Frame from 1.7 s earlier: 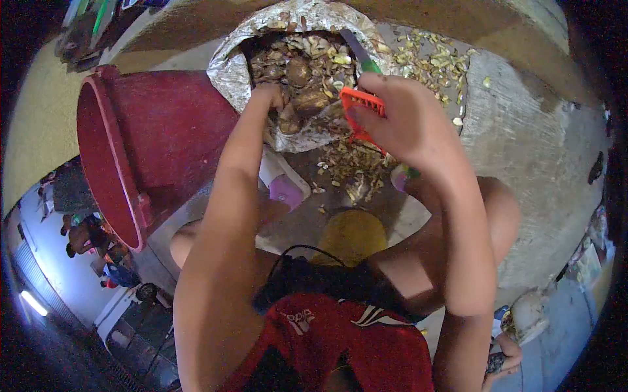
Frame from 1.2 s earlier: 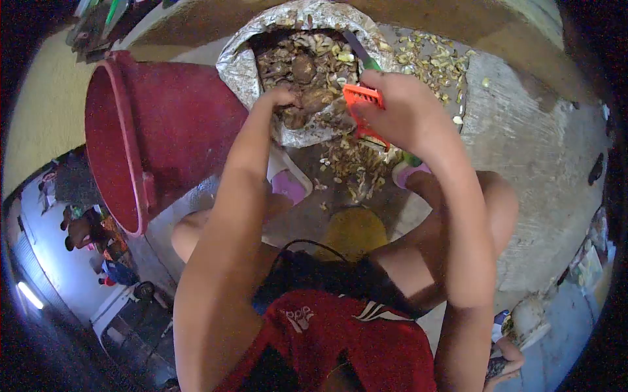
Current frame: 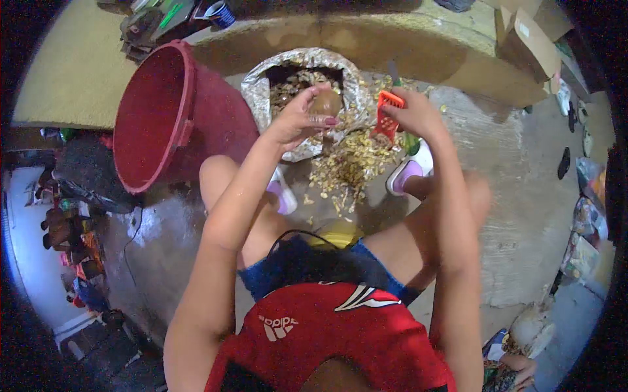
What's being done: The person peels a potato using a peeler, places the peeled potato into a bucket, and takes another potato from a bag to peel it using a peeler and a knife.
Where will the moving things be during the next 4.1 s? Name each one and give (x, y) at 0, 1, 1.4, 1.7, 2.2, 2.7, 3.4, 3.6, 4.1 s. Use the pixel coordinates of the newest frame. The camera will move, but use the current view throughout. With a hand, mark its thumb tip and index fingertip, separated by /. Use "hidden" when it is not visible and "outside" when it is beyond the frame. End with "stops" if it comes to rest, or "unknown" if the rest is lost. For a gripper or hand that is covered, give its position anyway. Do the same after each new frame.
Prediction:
potato: (326, 104) (318, 91) (312, 88) (307, 87) (313, 93) (313, 90) (318, 96) (311, 96) (302, 94)
orange plastic peeler: (389, 117) (374, 84) (365, 83) (362, 86) (365, 83) (364, 81) (343, 83) (338, 86) (329, 86)
green-handled knife: (402, 103) (395, 93) (386, 92) (382, 93) (386, 91) (385, 89) (367, 88) (360, 93) (354, 88)
left hand: (333, 120)/(332, 88) (328, 103)/(331, 92) (319, 99)/(326, 95) (325, 106)/(326, 91) (331, 101)/(330, 101) (336, 116)/(331, 96) (304, 74)/(338, 93) (307, 83)/(337, 95) (304, 86)/(320, 88)
right hand: (387, 107)/(393, 101) (382, 70)/(379, 75) (373, 68)/(369, 73) (369, 72)/(366, 76) (373, 68)/(370, 72) (373, 67)/(369, 70) (349, 70)/(348, 69) (341, 74)/(344, 71) (333, 73)/(337, 70)

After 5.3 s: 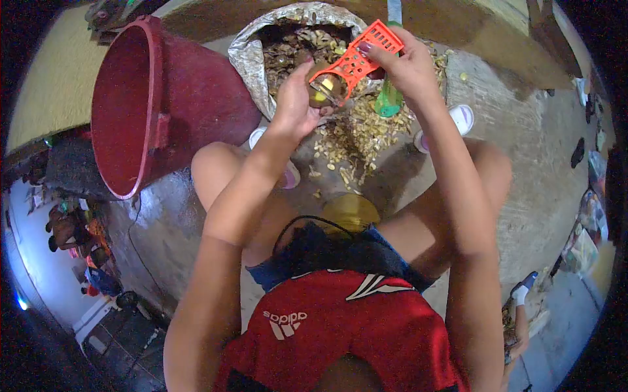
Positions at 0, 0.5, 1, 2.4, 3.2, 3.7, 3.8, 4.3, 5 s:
potato: (325, 87) (324, 81) (315, 79) (318, 83) (332, 86) (326, 86) (331, 87) (332, 97) (340, 95)
orange plastic peeler: (355, 62) (375, 39) (384, 44) (381, 41) (366, 54) (399, 42) (388, 46) (407, 38) (401, 50)
green-handled knife: (391, 71) (404, 65) (416, 60) (413, 62) (404, 67) (429, 61) (422, 65) (436, 63) (429, 72)
left hand: (308, 60)/(333, 65) (314, 61)/(334, 70) (301, 55)/(326, 62) (305, 56)/(334, 70) (324, 60)/(348, 79) (335, 83)/(342, 79) (352, 107)/(352, 82) (343, 130)/(346, 86) (356, 122)/(351, 82)
right hand: (363, 46)/(369, 42) (401, 23)/(405, 17) (392, 31)/(394, 26) (397, 26)/(399, 19) (382, 37)/(390, 26) (410, 29)/(412, 24) (401, 33)/(401, 28) (417, 25)/(417, 23) (413, 38)/(413, 33)

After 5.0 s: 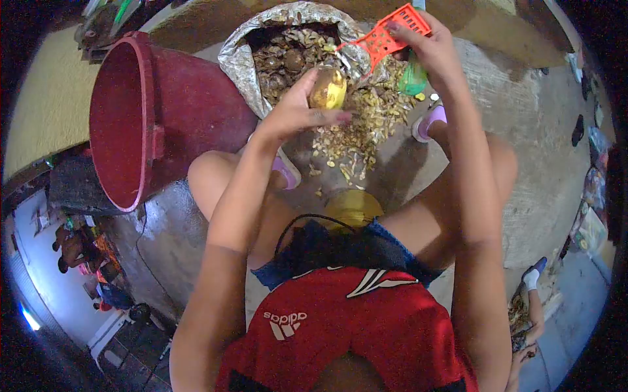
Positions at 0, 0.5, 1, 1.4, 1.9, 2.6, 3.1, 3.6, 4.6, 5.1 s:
potato: (327, 90) (327, 96) (329, 96) (339, 94) (338, 97) (338, 105) (333, 100) (333, 90) (336, 93) (342, 98)
orange plastic peeler: (384, 39) (397, 33) (404, 32) (375, 55) (368, 65) (362, 74) (404, 34) (394, 48) (375, 54) (364, 69)
green-handled knife: (415, 59) (426, 58) (427, 58) (412, 73) (409, 79) (402, 84) (439, 60) (426, 70) (416, 73) (407, 85)
left hand: (345, 116)/(337, 76) (344, 127)/(343, 87) (345, 121)/(341, 81) (353, 121)/(348, 79) (348, 126)/(350, 80) (352, 123)/(344, 73) (343, 129)/(344, 83) (348, 120)/(342, 77) (349, 122)/(344, 73) (353, 125)/(351, 76)
right hand: (395, 26)/(395, 22) (413, 18)/(411, 20) (410, 17)/(413, 21) (389, 40)/(387, 36) (381, 42)/(382, 37) (365, 55)/(365, 40) (417, 18)/(421, 19) (404, 35)/(409, 31) (385, 37)/(386, 33) (377, 47)/(381, 41)

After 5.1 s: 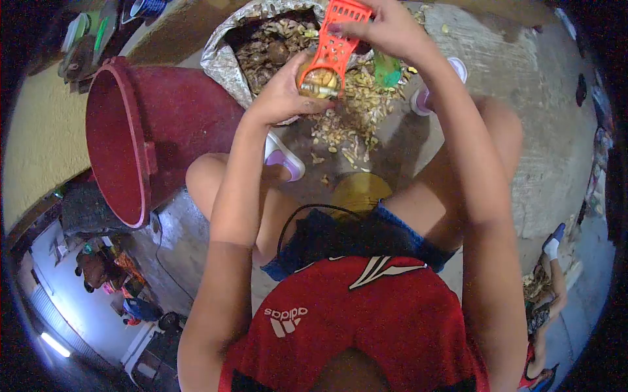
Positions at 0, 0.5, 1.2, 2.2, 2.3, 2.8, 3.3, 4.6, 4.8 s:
potato: (319, 82) (317, 81) (309, 73) (301, 74) (301, 71) (310, 79) (309, 76) stops
orange plastic peeler: (334, 48) (343, 30) (358, 17) (346, 12) (350, 13) (324, 50) (347, 18) (327, 45) (324, 50)
green-handled knife: (384, 57) (393, 44) (401, 39) (395, 32) (400, 34) (375, 57) (395, 35) (380, 55) (376, 59)
left hand: (334, 108)/(325, 58) (330, 110)/(321, 64) (330, 100)/(319, 58) (331, 100)/(316, 46) (328, 101)/(316, 53) (333, 104)/(319, 56) (333, 104)/(321, 55) (334, 97)/(312, 49) (329, 101)/(310, 50)
right hand: (342, 23)/(346, 15) (354, 6)/(359, 5) outside outside outside (328, 29)/(331, 20) outside (333, 25)/(336, 15) (332, 25)/(336, 18)

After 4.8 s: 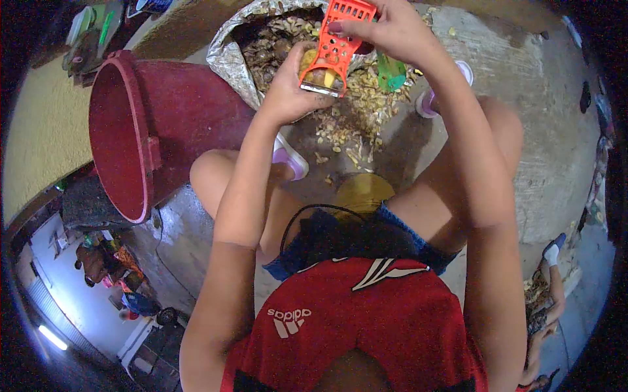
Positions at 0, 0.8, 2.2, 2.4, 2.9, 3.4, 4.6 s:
orange plastic peeler: (335, 48) (373, 9) (329, 45) (329, 36) (329, 34) (351, 19) (340, 28)
green-handled knife: (387, 59) (415, 30) (379, 57) (381, 53) (383, 48) (403, 42) (388, 47)
left hand: (337, 100)/(320, 49) (338, 97)/(319, 47) (332, 97)/(313, 49) (334, 93)/(312, 42) (334, 92)/(313, 43) (325, 96)/(316, 63) (326, 88)/(318, 64)
right hand: (344, 24)/(347, 17) outside (332, 24)/(332, 13) (340, 16)/(344, 8) (338, 12)/(343, 8) outside (352, 7)/(354, 4)

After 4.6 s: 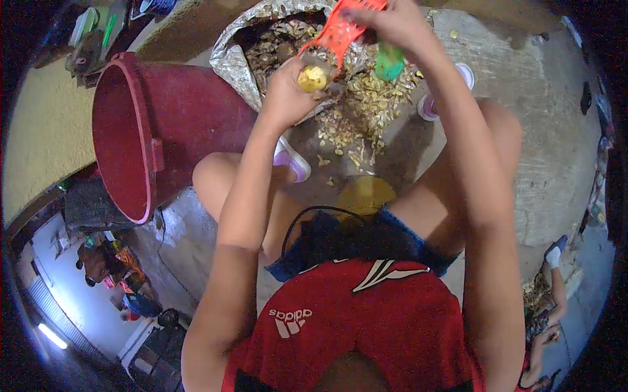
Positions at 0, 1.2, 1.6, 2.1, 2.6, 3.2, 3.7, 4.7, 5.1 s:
potato: (313, 77) (296, 75) (302, 69) (306, 71) (300, 73) (308, 75) (309, 76) (308, 75) (312, 71)
orange plastic peeler: (341, 32) (371, 5) (338, 21) (339, 27) (353, 6) (353, 11) (349, 10) (335, 32) (338, 31)
green-handled knife: (389, 52) (416, 29) (387, 38) (387, 45) (394, 26) (396, 33) (399, 34) (383, 56) (381, 57)
left hand: (328, 92)/(320, 68) (319, 91)/(297, 59) (324, 88)/(310, 58) (325, 89)/(314, 61) (315, 86)/(304, 60) (330, 93)/(316, 64) (329, 91)/(316, 60) (285, 51)/(315, 55) (292, 51)/(321, 53)
right hand: (353, 11)/(355, 9) outside outside (345, 4)/(353, 1) outside outside outside (345, 11)/(350, 12) (346, 11)/(356, 9)

